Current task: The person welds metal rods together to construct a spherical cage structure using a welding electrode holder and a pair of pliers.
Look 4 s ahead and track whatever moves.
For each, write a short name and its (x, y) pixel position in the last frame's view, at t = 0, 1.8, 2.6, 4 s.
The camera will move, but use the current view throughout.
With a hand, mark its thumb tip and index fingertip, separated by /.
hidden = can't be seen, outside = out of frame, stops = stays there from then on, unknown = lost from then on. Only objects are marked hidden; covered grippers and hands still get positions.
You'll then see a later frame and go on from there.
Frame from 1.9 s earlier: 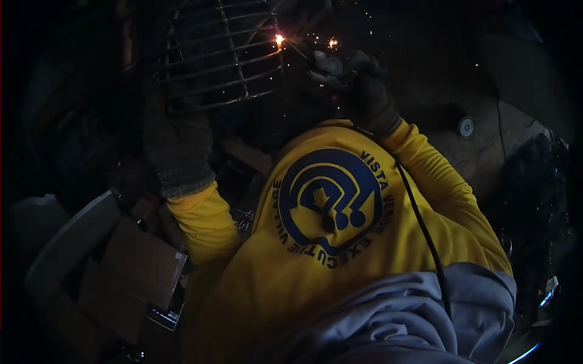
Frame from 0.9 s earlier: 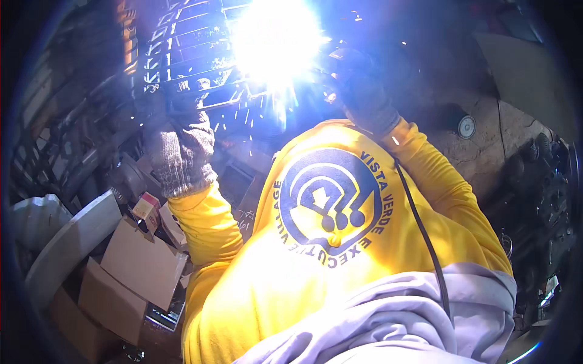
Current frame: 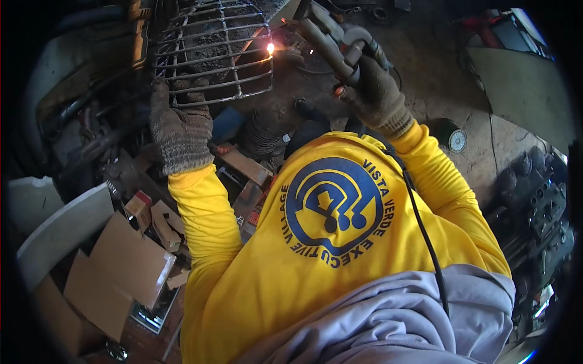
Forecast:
welding electrode holder: (335, 45) (309, 75) (315, 71) (314, 70)
left hand: (154, 84)/(166, 74) (140, 69)/(154, 59) (138, 65)/(141, 57) (149, 63)/(162, 56)
right hand: (337, 94)/(350, 59) (312, 101)/(317, 74) (310, 96)/(315, 73) (312, 101)/(322, 71)

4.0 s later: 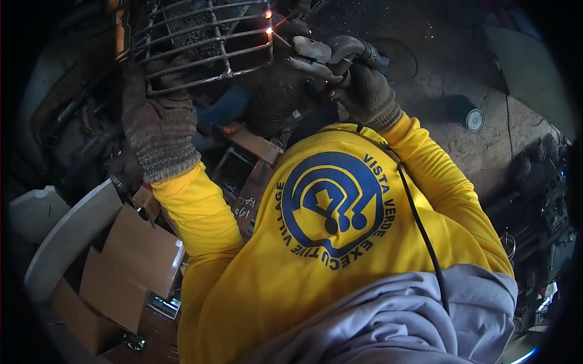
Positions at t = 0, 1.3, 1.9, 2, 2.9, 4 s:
welding electrode holder: (328, 59) (343, 55) (330, 48) (330, 48) (334, 51) (324, 48)
right hand: (327, 95)/(337, 60) (333, 82)/(326, 63) (335, 91)/(337, 55) (334, 92)/(337, 56) (326, 91)/(321, 69) (333, 92)/(333, 56)

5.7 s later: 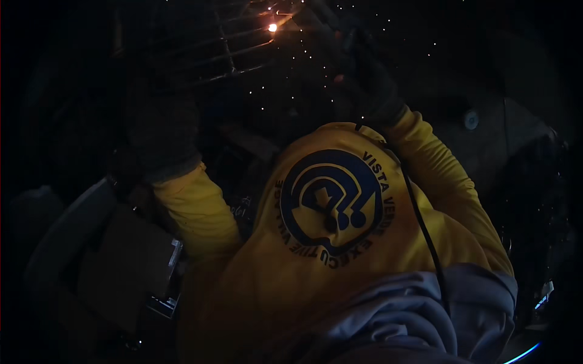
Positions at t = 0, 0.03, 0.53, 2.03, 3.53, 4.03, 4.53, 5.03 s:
dome-shaped metal rod cage: (207, 32) (206, 32) hidden (206, 21) (209, 22) (209, 23) (208, 25) (195, 24)
welding electrode holder: (335, 38) (335, 38) hidden (333, 59) stops
left hand: (128, 83)/(134, 68) (130, 78)/(137, 62) (133, 74)/(148, 60) (127, 61)/(142, 46) (125, 65)/(140, 40) (134, 62)/(145, 47) (132, 66)/(145, 51) (132, 67)/(147, 42)
right hand: (342, 74)/(341, 38) (341, 77)/(340, 38) (334, 84)/(332, 55) (333, 94)/(341, 62) (336, 89)/(337, 68) (343, 90)/(341, 65) (332, 100)/(340, 65) (334, 89)/(336, 63)

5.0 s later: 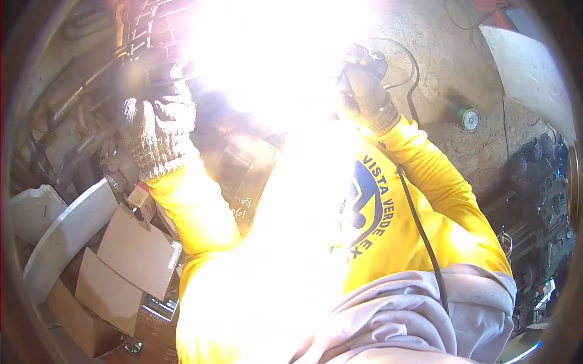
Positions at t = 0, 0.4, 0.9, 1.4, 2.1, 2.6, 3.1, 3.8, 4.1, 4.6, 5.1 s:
welding electrode holder: (325, 62) (324, 60) (321, 57) (319, 54) (316, 56) (316, 56) (326, 44) (322, 55) (321, 61) (317, 59) (353, 45)
left hand: (130, 72)/(145, 47) (127, 79)/(139, 50) (121, 75)/(135, 50) (135, 69)/(146, 52) (132, 68)/(143, 56) (133, 67)/(144, 56) (130, 66)/(142, 51) (124, 70)/(139, 52) (117, 70)/(133, 53) (120, 70)/(135, 56) (129, 67)/(146, 54)
right hand: (329, 92)/(332, 66) (328, 91)/(327, 67) (336, 86)/(334, 52) (328, 94)/(324, 60) (324, 95)/(323, 65) (325, 93)/(322, 60) (334, 83)/(333, 47) (330, 97)/(333, 63) (323, 101)/(331, 69) (321, 99)/(328, 67) (344, 90)/(366, 52)

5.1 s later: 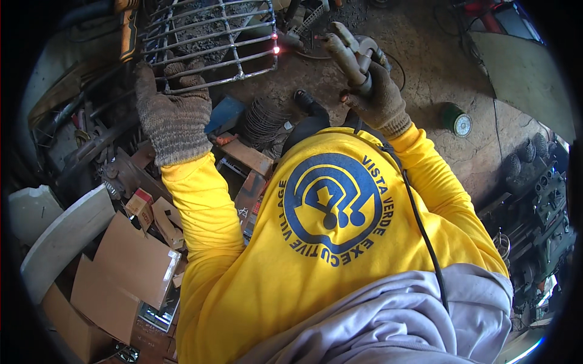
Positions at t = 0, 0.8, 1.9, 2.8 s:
dome-shaped metal rod cage: (211, 35) (205, 33) (202, 41) (169, 45)
welding electrode holder: (350, 56) (492, 9) hidden hidden
left hand: (139, 69)/(157, 58) (151, 71)/(164, 62) (160, 81)/(175, 71) (128, 123)/(131, 91)
right hand: (341, 99)/(362, 63) (469, 28)/(491, 24) unknown

